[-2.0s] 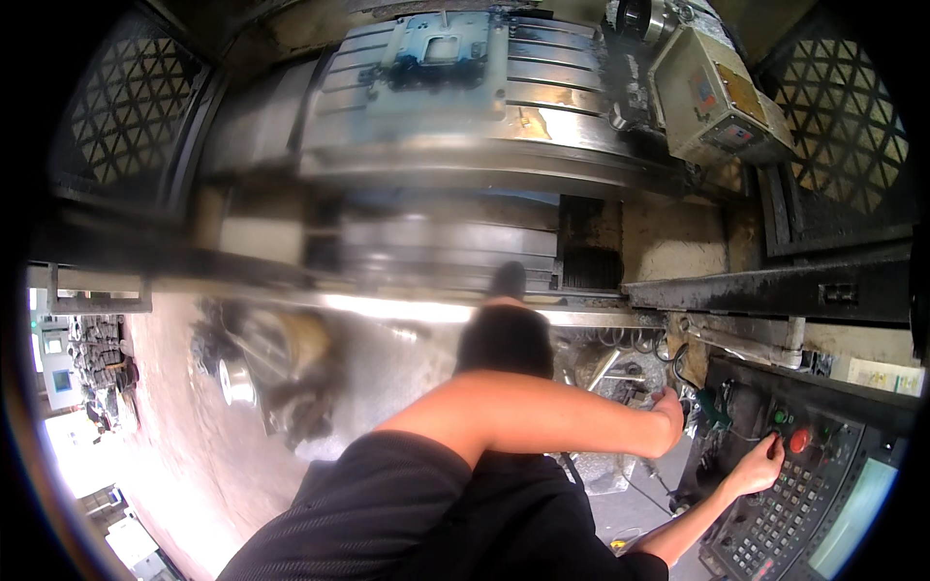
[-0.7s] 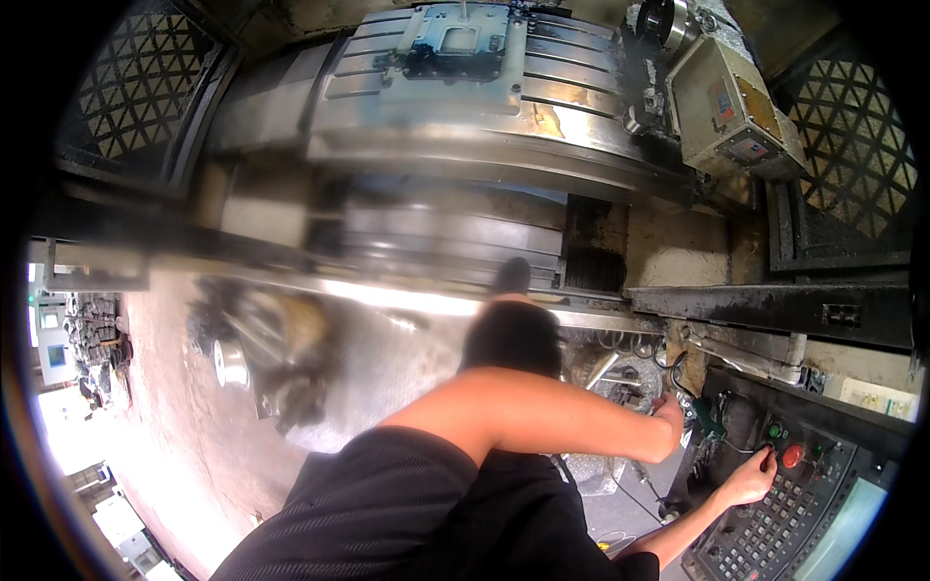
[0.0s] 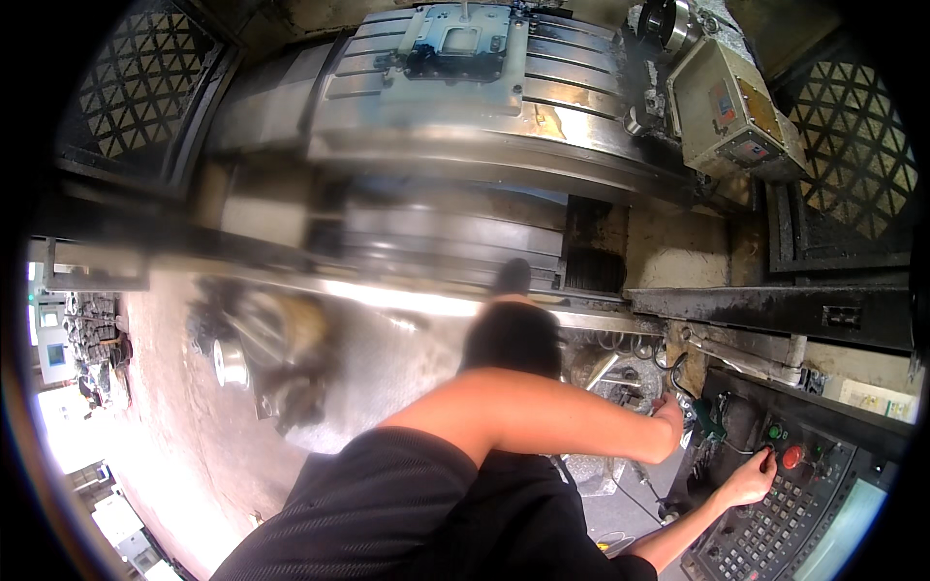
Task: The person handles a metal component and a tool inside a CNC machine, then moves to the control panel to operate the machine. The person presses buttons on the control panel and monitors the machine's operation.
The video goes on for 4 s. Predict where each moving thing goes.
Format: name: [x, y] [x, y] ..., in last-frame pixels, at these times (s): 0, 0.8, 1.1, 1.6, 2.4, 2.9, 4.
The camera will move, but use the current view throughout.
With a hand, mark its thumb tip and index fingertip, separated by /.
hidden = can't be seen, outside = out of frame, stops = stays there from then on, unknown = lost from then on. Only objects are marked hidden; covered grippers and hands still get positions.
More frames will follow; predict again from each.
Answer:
left hand: [642, 446]/[651, 434] [642, 447]/[651, 432] [642, 448]/[652, 433] [640, 446]/[649, 431] [638, 443]/[644, 434] [636, 440]/[640, 431] [605, 438]/[624, 418]
right hand: [768, 449]/[772, 454] [769, 449]/[771, 454] [768, 449]/[771, 454] [768, 448]/[770, 453] [765, 451]/[768, 455] [765, 450]/[768, 454] [738, 469]/[723, 478]

